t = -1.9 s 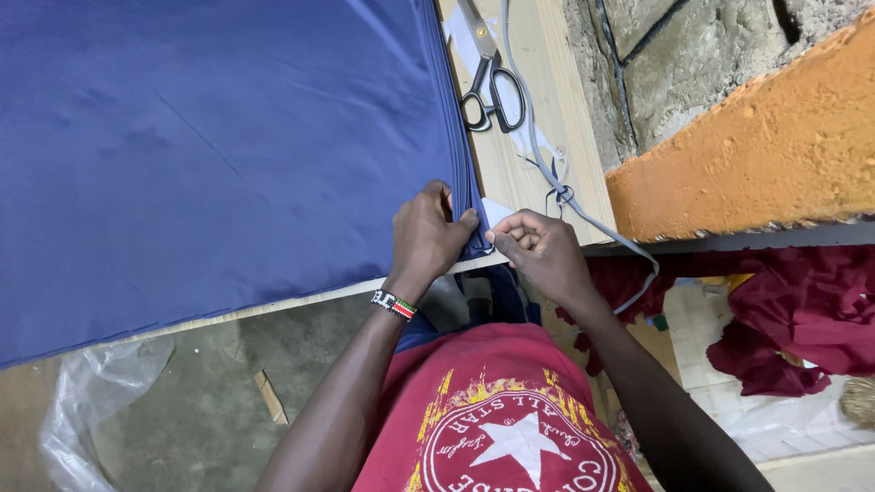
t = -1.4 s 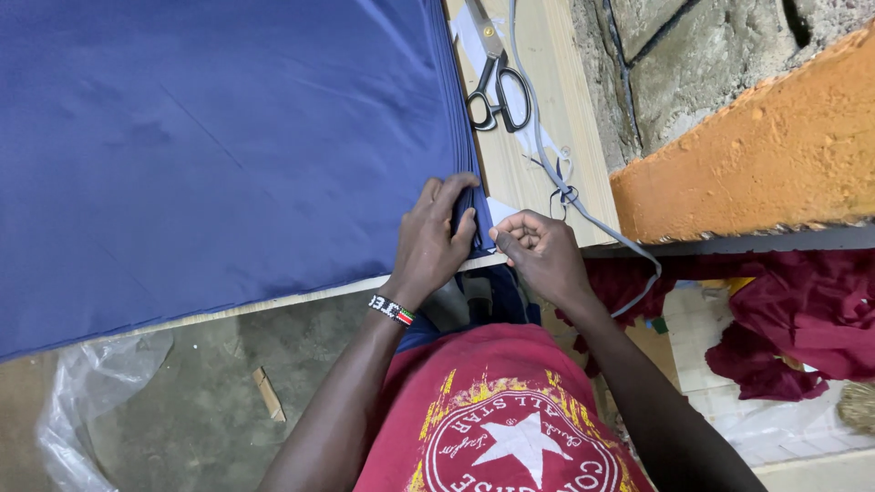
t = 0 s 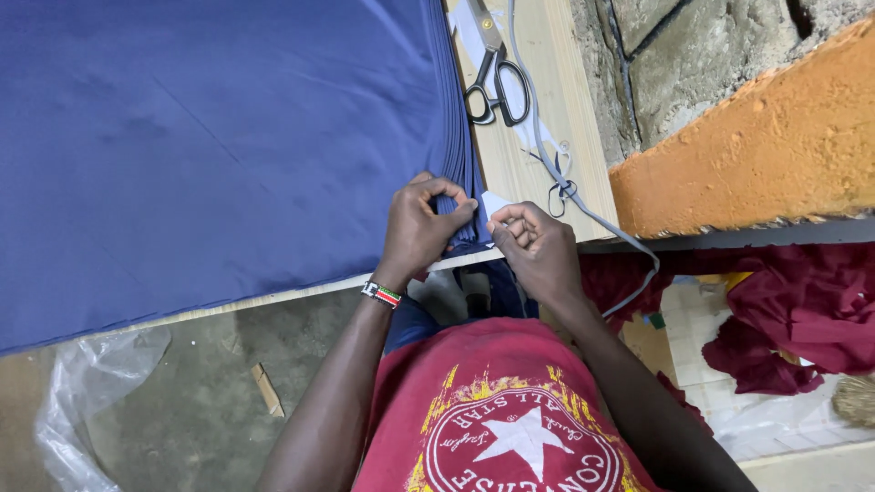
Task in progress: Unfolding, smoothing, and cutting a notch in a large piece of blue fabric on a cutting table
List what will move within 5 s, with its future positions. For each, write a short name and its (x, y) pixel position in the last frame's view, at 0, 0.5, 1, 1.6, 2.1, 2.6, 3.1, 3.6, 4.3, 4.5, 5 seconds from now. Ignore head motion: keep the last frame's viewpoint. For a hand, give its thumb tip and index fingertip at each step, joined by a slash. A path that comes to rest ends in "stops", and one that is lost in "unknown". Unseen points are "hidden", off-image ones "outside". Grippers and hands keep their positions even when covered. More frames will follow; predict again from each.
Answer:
layered blue fabric: (232, 145) (231, 145) (231, 146) (228, 149) (228, 149) (226, 152) (226, 155) (228, 162) stops
right hand: (495, 227)/(495, 222) (486, 237)/(488, 232) (485, 235)/(486, 233) (484, 234)/(479, 234) (494, 234)/(497, 233) (478, 232)/(475, 233) (491, 231)/(492, 232) (477, 232)/(475, 231) (482, 235)/(479, 234) (485, 238)/(483, 235) (487, 237)/(493, 238)

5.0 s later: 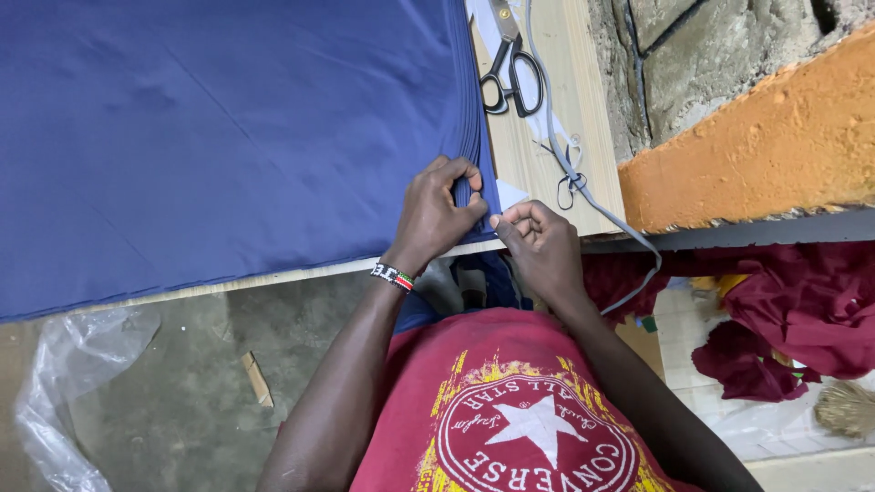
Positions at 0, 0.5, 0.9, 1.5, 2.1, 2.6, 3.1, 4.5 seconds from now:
right hand: (497, 224)/(502, 226) (482, 227)/(485, 224) (492, 229)/(501, 223) (497, 229)/(500, 228) (481, 228)/(483, 226) (484, 221)/(485, 223) (483, 223)/(485, 222) (498, 223)/(496, 224)

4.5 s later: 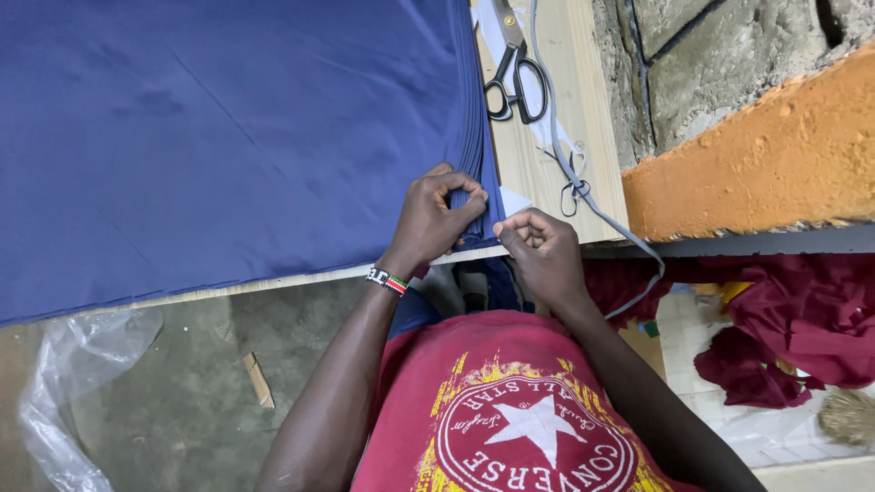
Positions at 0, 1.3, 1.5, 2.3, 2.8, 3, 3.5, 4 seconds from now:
left hand: (484, 196)/(483, 200) (468, 200)/(483, 171) (470, 197)/(482, 192) (463, 194)/(483, 158) (464, 193)/(484, 184) (463, 188)/(483, 186) stops
right hand: (501, 229)/(499, 231) (498, 228)/(497, 233) (497, 225)/(500, 232) (496, 227)/(496, 232) (469, 233)/(477, 230) (477, 228)/(476, 230) (490, 225)/(496, 228) (469, 227)/(475, 236)

